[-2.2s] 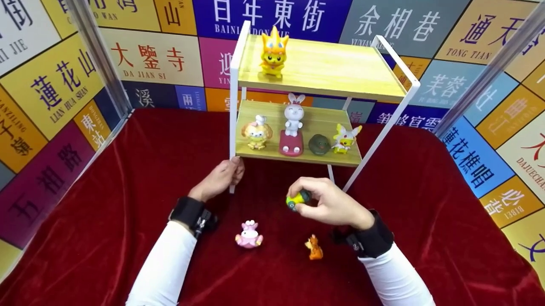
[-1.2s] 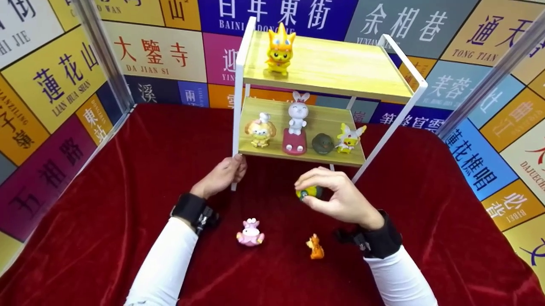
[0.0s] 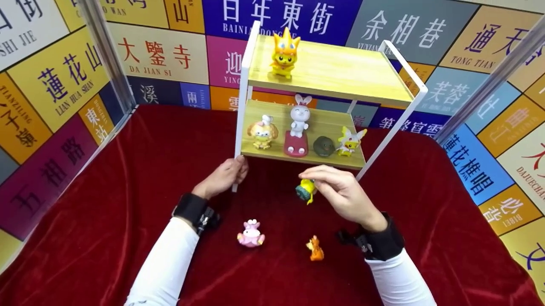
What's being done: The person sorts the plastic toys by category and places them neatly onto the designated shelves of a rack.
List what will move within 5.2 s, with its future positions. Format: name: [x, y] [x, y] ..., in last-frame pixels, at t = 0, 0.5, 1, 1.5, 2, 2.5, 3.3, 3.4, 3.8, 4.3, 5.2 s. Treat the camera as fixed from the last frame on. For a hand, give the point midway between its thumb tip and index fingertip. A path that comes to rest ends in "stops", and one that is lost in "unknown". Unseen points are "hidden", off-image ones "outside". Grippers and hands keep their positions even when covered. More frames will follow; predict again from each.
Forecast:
yellow minion toy: [307, 190] [329, 157] [348, 68] [331, 64] [322, 64] stops
right hand: [314, 176] [332, 149] [351, 62] [334, 55] [324, 54] [329, 55] [326, 55] [326, 55] [326, 54] [326, 54] [318, 167]

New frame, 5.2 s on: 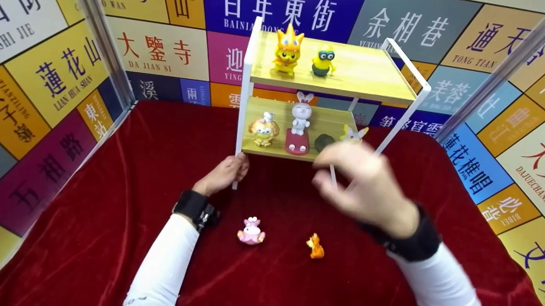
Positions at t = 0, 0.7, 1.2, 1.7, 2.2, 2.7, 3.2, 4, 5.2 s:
pink and white My Melody figurine: [250, 232] [250, 232] [248, 233] [248, 233] [255, 243] [264, 231] [278, 211] [297, 200] [328, 173]
right hand: [320, 165] [254, 237] [256, 240] [256, 244] [265, 247] [266, 226] [279, 207] [290, 196] [322, 168]

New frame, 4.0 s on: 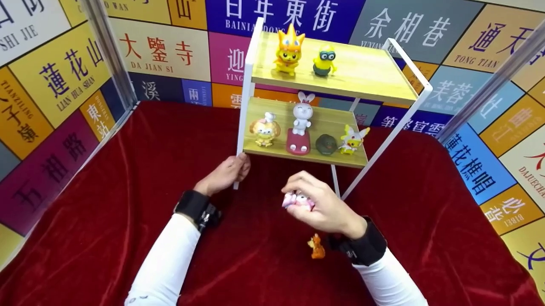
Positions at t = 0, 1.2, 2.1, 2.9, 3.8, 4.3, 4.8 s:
pink and white My Melody figurine: [298, 201] [329, 173] [341, 167] [345, 162] [347, 154] stops
right hand: [291, 196] [324, 168] [340, 161] [342, 157] [350, 148] [353, 142] [354, 141]

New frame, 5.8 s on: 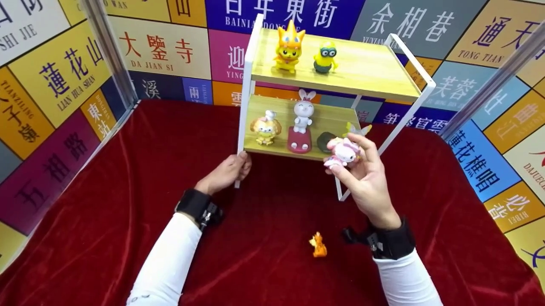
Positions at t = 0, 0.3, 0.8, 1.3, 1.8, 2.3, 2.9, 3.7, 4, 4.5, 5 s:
pink and white My Melody figurine: [342, 154] [345, 149] [362, 136] [388, 86] [379, 55] [366, 57] stops
right hand: [343, 148] [344, 145] [361, 131] [384, 81] [373, 54] [360, 55] [359, 56] [359, 54] [361, 55] [393, 47] [338, 185]

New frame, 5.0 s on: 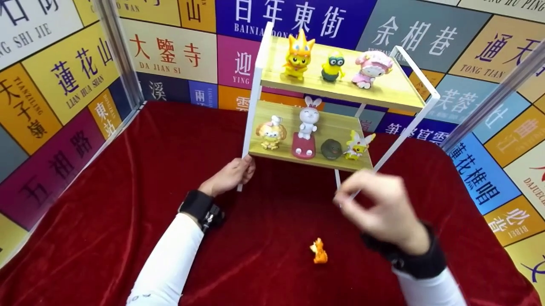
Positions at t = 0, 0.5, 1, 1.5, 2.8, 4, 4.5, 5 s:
orange tiger toy: [319, 252] [319, 252] [319, 252] [319, 252] [315, 251] [317, 227] [326, 214] [340, 194]
right hand: [343, 191] [320, 227] [319, 236] [315, 238] [313, 247] [313, 225] [325, 210] [338, 188]

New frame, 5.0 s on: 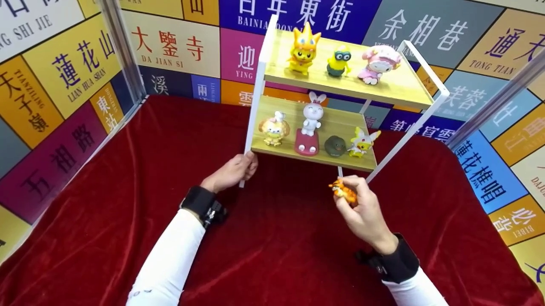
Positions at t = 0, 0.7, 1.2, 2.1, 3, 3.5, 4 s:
orange tiger toy: [343, 192] [372, 177] [409, 141] [446, 67] [416, 72] [411, 75] [410, 75]
right hand: [342, 185] [370, 167] [410, 127] [451, 56] [419, 66] [413, 70] [414, 69]

